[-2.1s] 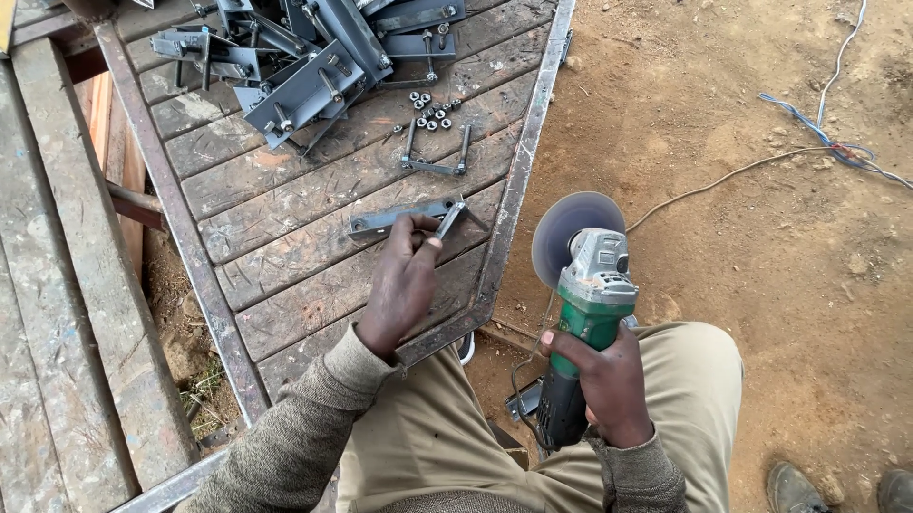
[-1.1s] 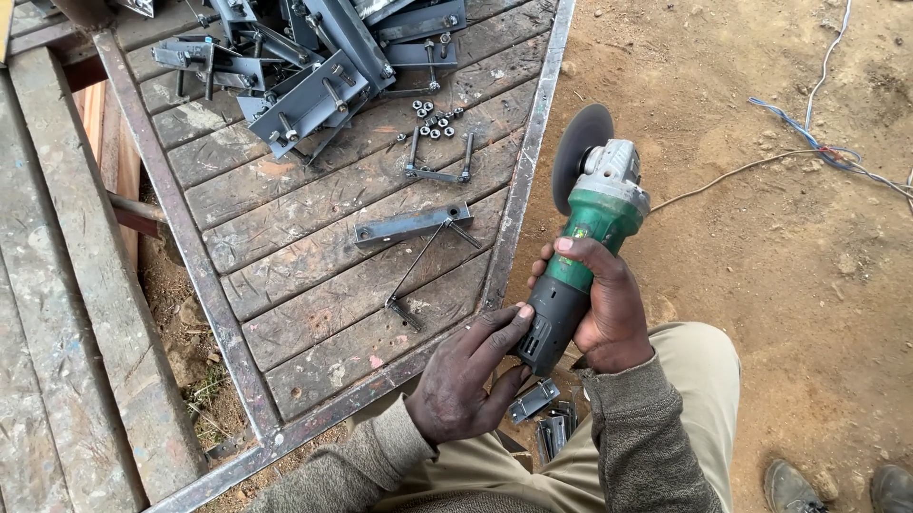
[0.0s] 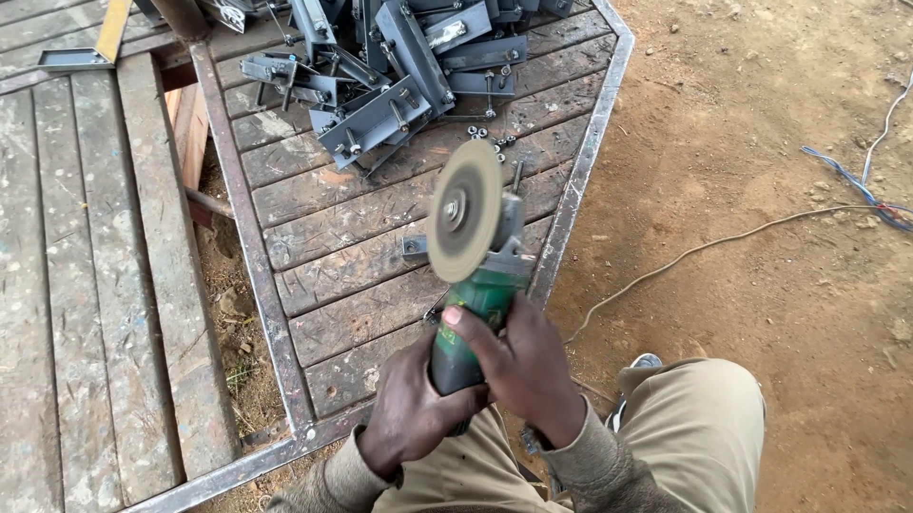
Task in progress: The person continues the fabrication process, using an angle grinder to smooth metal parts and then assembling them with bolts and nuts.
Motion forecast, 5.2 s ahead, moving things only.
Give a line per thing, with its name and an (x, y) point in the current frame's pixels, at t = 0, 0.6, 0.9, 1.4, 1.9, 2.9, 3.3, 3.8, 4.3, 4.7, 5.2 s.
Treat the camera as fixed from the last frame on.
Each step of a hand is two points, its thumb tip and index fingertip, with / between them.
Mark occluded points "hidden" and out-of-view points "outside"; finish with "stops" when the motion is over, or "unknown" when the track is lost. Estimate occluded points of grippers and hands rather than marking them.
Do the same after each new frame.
green angle grinder: (481, 285) (332, 270) (333, 265) (345, 262) (409, 284) (696, 234) (687, 221) (670, 263) (652, 318) (663, 316) (665, 313)
flat metal strip with two bolts: (484, 198) (484, 198) (484, 198) (484, 198) (484, 198) (484, 198) (484, 198) (488, 201) (560, 204) (587, 225) (586, 232)
left hand: (486, 391)/(459, 357) (388, 340)/(347, 343) (378, 332)/(332, 342) (386, 335)/(342, 344) (447, 371)/(409, 359) (609, 334)/(611, 275) (615, 325)/(613, 266) (476, 202)/(475, 194) (559, 202)/(552, 210) (588, 225)/(572, 231) (585, 232)/(585, 232)
right hand: (451, 313)/(458, 317) (450, 332)/(459, 328) (462, 327)/(463, 326) (469, 326)/(469, 331) (467, 341)/(458, 323) (746, 224)/(655, 222) (669, 222)/(652, 213) (635, 282)/(630, 264) (608, 337)/(625, 327) (619, 336)/(645, 315) (624, 328)/(671, 313)

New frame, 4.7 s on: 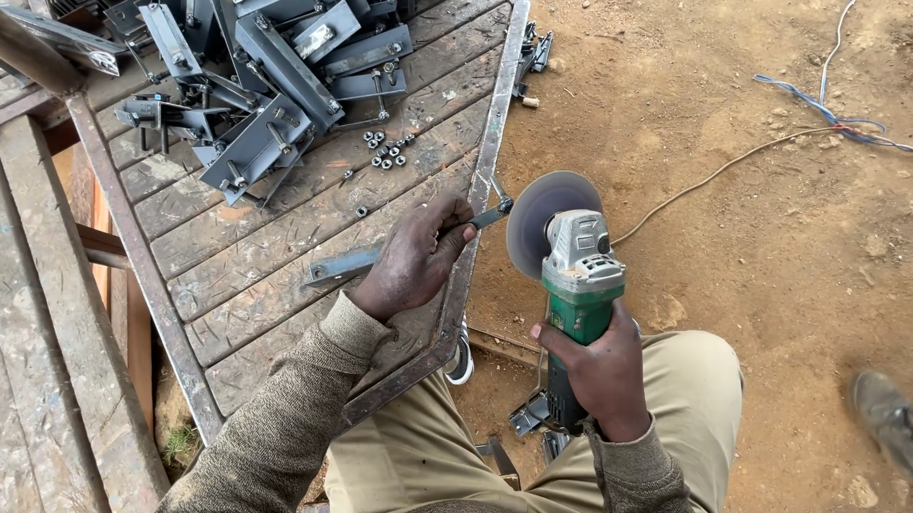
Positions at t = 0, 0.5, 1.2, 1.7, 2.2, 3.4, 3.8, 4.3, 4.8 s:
flat metal strip with two bolts: (471, 225) (475, 231) (482, 235) (475, 232) (486, 234) (479, 248) (481, 250) (479, 212) (436, 192)
left hand: (474, 224)/(460, 232) (477, 230)/(477, 230) (484, 239)/(481, 236) (476, 232)/(475, 233) (488, 234)/(490, 232) (492, 254)/(491, 244) (497, 256)/(494, 244) (487, 227)/(464, 174) (439, 190)/(444, 177)
right hand: (536, 328)/(563, 300) (543, 318)/(591, 292) (548, 319)/(596, 295) (543, 318)/(582, 290) (541, 315)/(581, 291) (540, 330)/(582, 306) (541, 331)/(582, 306) (551, 321)/(599, 294) (544, 324)/(588, 300)

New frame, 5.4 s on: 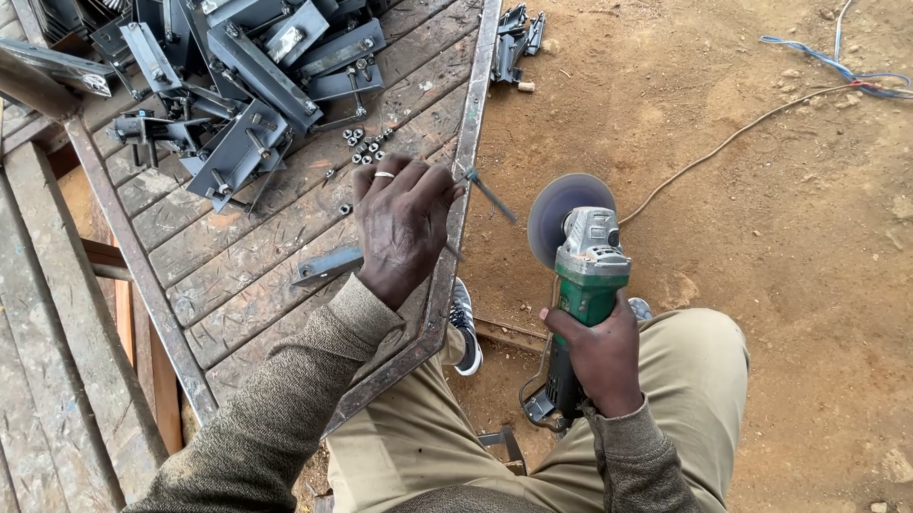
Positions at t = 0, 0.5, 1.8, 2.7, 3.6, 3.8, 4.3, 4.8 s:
green angle grinder: (585, 288) (583, 292) (545, 317) (538, 321) (536, 322) (531, 326) (536, 322) (571, 320)
flat metal strip with two bolts: (454, 192) (444, 200) (470, 218) (466, 215) (466, 216) (465, 220) (466, 230) (456, 206)
left hand: (464, 184)/(448, 195) (454, 196)/(450, 181) (484, 222)/(477, 218) (477, 217)/(470, 213) (476, 220)/(467, 222) (476, 223)/(474, 221) (480, 229)/(475, 234) (463, 209)/(449, 212)
right hand: (539, 308)/(577, 292) (544, 318)/(562, 302) (513, 360)/(522, 341) (509, 367)/(522, 345) (508, 370)/(522, 351) (504, 374)/(514, 356) (508, 372)/(517, 354) (527, 363)/(539, 344)

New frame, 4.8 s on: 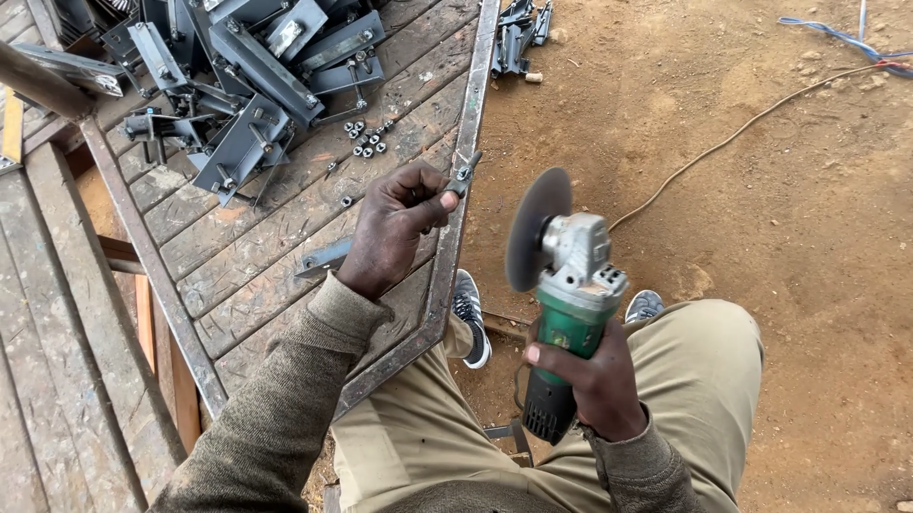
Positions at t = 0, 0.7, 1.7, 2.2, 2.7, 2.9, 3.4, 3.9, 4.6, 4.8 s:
green angle grinder: (569, 309) (554, 305) (567, 302) (586, 296) (590, 294) (589, 293) (594, 292) (591, 292) (587, 294) (583, 293)
flat metal strip with two bolts: (451, 195) (464, 217) (471, 227) (472, 231) (483, 239) (483, 238) (477, 233) (485, 239) (493, 241) (495, 243)
left hand: (458, 199)/(445, 201) (473, 219)/(465, 219) (483, 230)/(477, 233) (489, 230)/(485, 234) (500, 238)/(500, 240) (500, 239)/(498, 241) (481, 229)/(488, 226) (486, 238)/(489, 235) (491, 245)/(493, 244) (495, 248)/(493, 249)
right hand: (525, 353)/(537, 333) (519, 351)/(531, 342) (528, 339)/(542, 328) (546, 323)/(586, 295) (554, 323)/(595, 293) (555, 323)/(594, 295) (556, 320)/(599, 293) (556, 319)/(599, 293) (556, 323)/(596, 295) (553, 326)/(591, 297)

